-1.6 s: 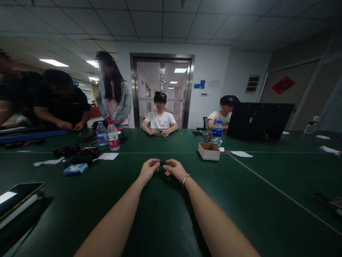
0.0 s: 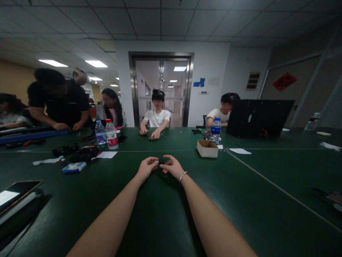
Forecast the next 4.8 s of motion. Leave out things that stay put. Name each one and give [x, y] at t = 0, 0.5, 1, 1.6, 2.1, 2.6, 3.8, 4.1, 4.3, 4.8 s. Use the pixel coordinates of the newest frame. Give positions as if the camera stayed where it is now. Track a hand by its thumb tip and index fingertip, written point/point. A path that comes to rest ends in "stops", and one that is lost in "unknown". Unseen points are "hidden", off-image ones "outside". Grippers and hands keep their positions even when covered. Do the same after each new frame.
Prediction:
right hand: [160, 166]/[163, 158] [160, 163]/[162, 162] [160, 163]/[162, 160] [161, 161]/[163, 162] [162, 160]/[163, 165] [162, 159]/[164, 164] [164, 159]/[165, 162] stops

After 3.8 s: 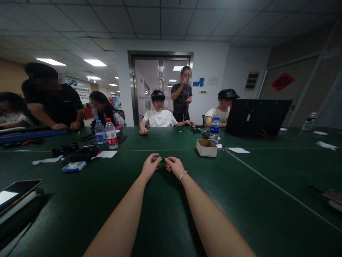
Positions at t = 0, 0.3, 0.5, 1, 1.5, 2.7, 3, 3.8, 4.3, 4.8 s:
left hand: [161, 158]/[160, 156] [160, 158]/[160, 162] [161, 160]/[161, 157] [160, 159]/[160, 158] [161, 159]/[161, 160] [162, 160]/[160, 168] [163, 161]/[161, 163] [162, 161]/[160, 167] [162, 159]/[159, 170] [162, 160]/[162, 163]
right hand: [164, 159]/[165, 161] [165, 160]/[165, 159] [165, 160]/[165, 158] [165, 160]/[166, 159] [165, 161]/[166, 159] [161, 170]/[161, 163] [161, 165]/[162, 162] [164, 166]/[162, 161] stops

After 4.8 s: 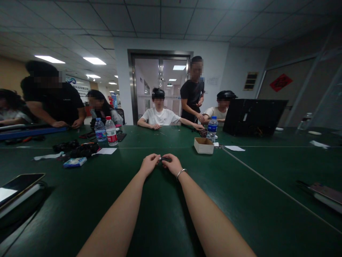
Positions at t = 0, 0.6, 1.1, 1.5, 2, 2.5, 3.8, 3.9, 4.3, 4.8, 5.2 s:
right hand: [163, 162]/[162, 158] [163, 160]/[164, 156] [163, 159]/[164, 156] [164, 160]/[163, 156] [163, 158]/[165, 155] stops

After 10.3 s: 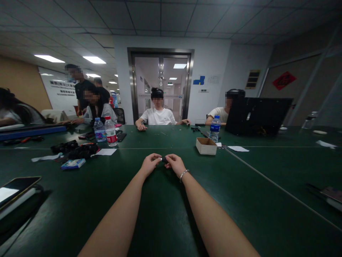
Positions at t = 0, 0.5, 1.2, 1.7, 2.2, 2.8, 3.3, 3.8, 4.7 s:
right hand: [165, 157]/[166, 158] [165, 157]/[165, 158] [165, 157]/[165, 157] [165, 157]/[165, 158] [166, 157]/[166, 158] [165, 157]/[165, 158] [164, 162]/[165, 157] stops

